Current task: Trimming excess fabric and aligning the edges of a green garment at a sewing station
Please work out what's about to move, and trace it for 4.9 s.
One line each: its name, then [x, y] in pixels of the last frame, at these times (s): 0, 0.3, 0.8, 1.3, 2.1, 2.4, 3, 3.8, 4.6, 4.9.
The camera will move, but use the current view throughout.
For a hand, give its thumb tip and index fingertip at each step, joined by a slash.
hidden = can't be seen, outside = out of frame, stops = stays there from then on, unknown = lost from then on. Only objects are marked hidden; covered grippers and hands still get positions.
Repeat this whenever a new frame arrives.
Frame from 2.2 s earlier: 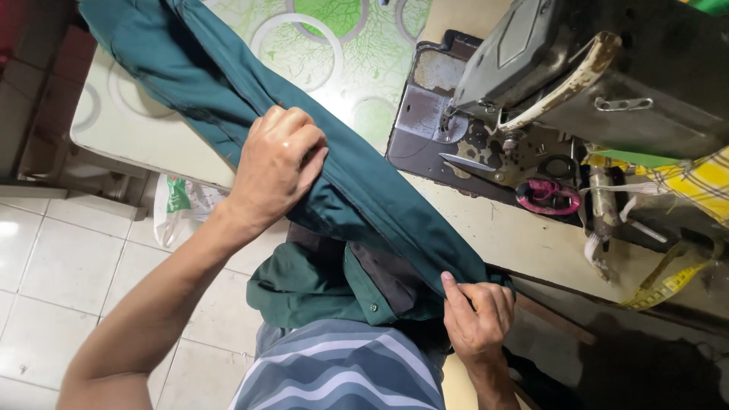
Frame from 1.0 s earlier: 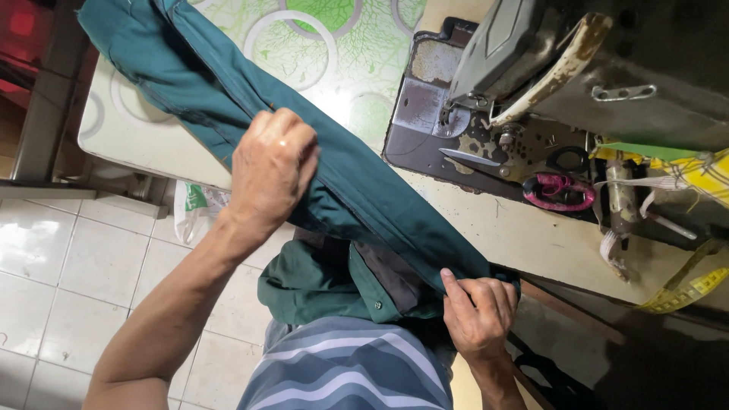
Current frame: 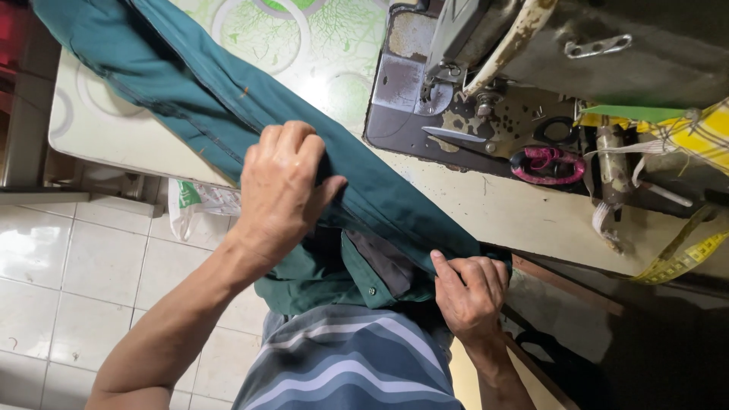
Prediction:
dark green trousers: [359, 194] [360, 194] [353, 195] [390, 204] [386, 195] [354, 198] [325, 199] [314, 144] [313, 182] [322, 226]
left hand: [336, 182]/[311, 163] [323, 166]/[321, 189] [329, 156]/[305, 163] [384, 206]/[357, 196] [360, 193]/[339, 165] [314, 133]/[323, 121] [273, 227]/[255, 242] [123, 62]/[128, 57] [52, 32]/[63, 32] outside
right hand: [449, 256]/[432, 252] [451, 256]/[433, 252] [450, 257]/[434, 253] [453, 258]/[434, 253] [430, 255]/[417, 249] [440, 258]/[434, 241] [343, 269]/[347, 258] [260, 189]/[274, 188] [326, 151]/[324, 154] [318, 136]/[327, 147]

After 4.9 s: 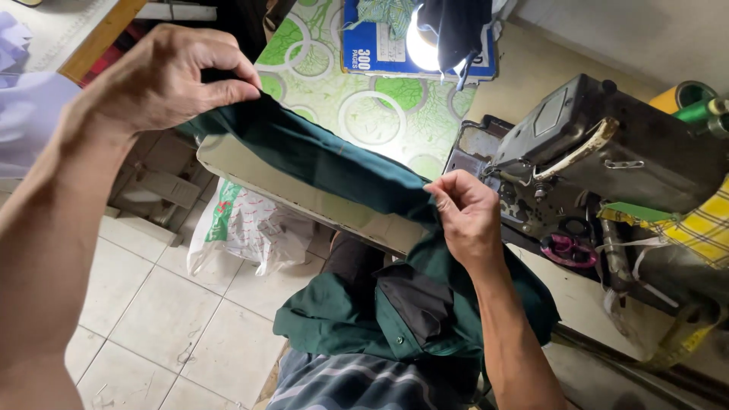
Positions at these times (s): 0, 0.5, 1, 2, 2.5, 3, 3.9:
dark green trousers: [427, 245] [366, 286] [403, 249] [410, 247] [399, 240] [388, 251] [376, 261]
left hand: [255, 98]/[255, 92] [289, 150]/[294, 154] [410, 114]/[408, 115] [405, 104]/[399, 110] [379, 123]/[373, 138] [388, 166]/[383, 171] [373, 187]/[372, 191]
right hand: [427, 186]/[430, 195] [409, 287]/[408, 291] [442, 263]/[442, 249] [438, 260]/[440, 255] [424, 263]/[424, 253] [403, 247]/[411, 241] [404, 183]/[401, 195]

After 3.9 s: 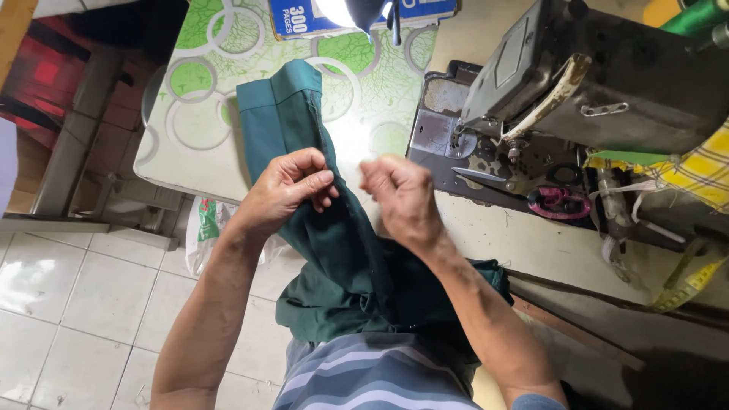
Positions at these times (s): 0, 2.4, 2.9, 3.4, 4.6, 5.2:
dark green trousers: [347, 256] [346, 221] [376, 213] [345, 208] [359, 213] [354, 207]
right hand: [360, 168]/[360, 181] [381, 266]/[392, 253] [426, 240]/[437, 212] [427, 245]/[447, 218] [391, 184]/[396, 180] [384, 173]/[384, 172]

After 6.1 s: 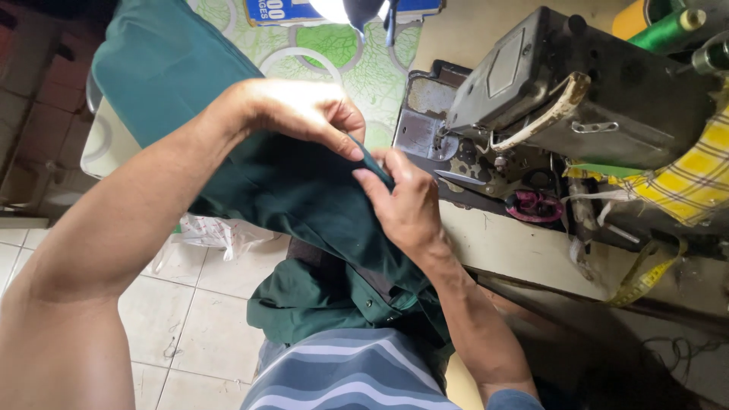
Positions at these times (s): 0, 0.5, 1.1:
left hand: [353, 158]/[335, 156] [235, 32]/[222, 54] [249, 183]/[232, 211]
right hand: [361, 170]/[375, 173] [433, 185]/[444, 194] [430, 216]/[436, 222]

